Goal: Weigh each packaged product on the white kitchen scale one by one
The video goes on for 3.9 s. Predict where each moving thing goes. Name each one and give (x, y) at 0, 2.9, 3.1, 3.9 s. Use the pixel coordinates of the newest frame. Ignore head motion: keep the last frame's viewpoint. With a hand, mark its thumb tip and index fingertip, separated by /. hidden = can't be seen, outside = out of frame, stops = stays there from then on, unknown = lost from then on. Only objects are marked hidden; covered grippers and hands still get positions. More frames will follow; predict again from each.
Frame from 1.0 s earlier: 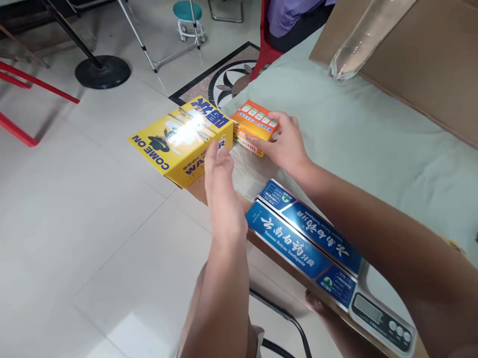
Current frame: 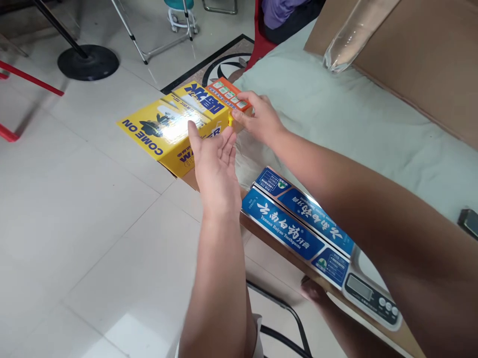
left hand: (212, 134)/(192, 121) outside/(471, 260) unknown
right hand: (230, 114)/(235, 98) outside/(475, 294) outside (445, 305)/outside

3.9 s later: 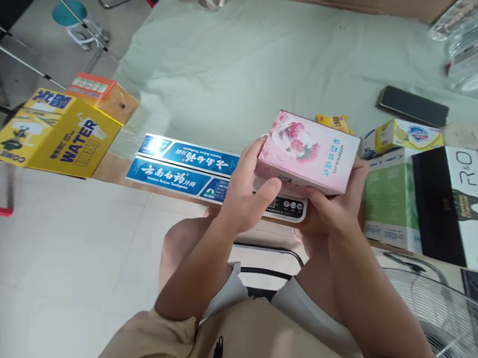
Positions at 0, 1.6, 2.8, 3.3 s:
pink floral box: (308, 154) (157, 77) hidden (178, 89)
left hand: (285, 180)/(278, 139) (123, 131)/(133, 125) (48, 144)/(93, 131) (55, 145)/(98, 132)
right hand: (303, 189)/(336, 173) (156, 101)/(158, 67) unknown

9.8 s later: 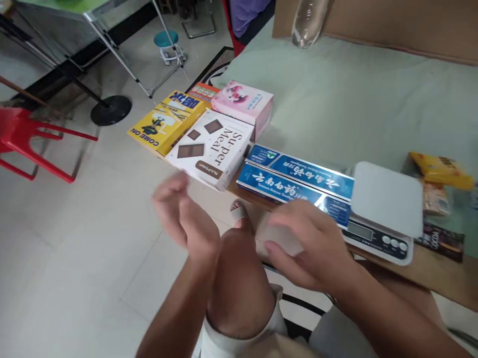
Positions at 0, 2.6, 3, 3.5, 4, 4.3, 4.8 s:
yellow cream puff box: hidden (432, 180) (417, 184) (417, 184) (458, 152) (336, 118) (290, 132)
left hand: (187, 192)/(185, 183) (465, 289)/(414, 234) unknown
right hand: (267, 235)/(267, 226) (442, 230)/outside (453, 247)/outside (431, 230)/(466, 201) (407, 206)/outside (351, 153)/(351, 124) (306, 152)/(302, 144)

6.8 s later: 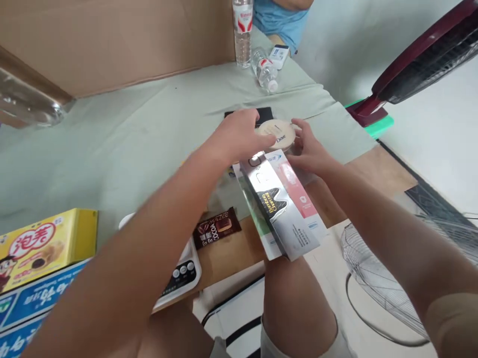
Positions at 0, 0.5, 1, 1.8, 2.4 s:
round cream Dove jar: (276, 135) (290, 127) hidden (53, 312) (64, 308)
left hand: (268, 145)/(263, 133) (290, 131)/(274, 131) unknown

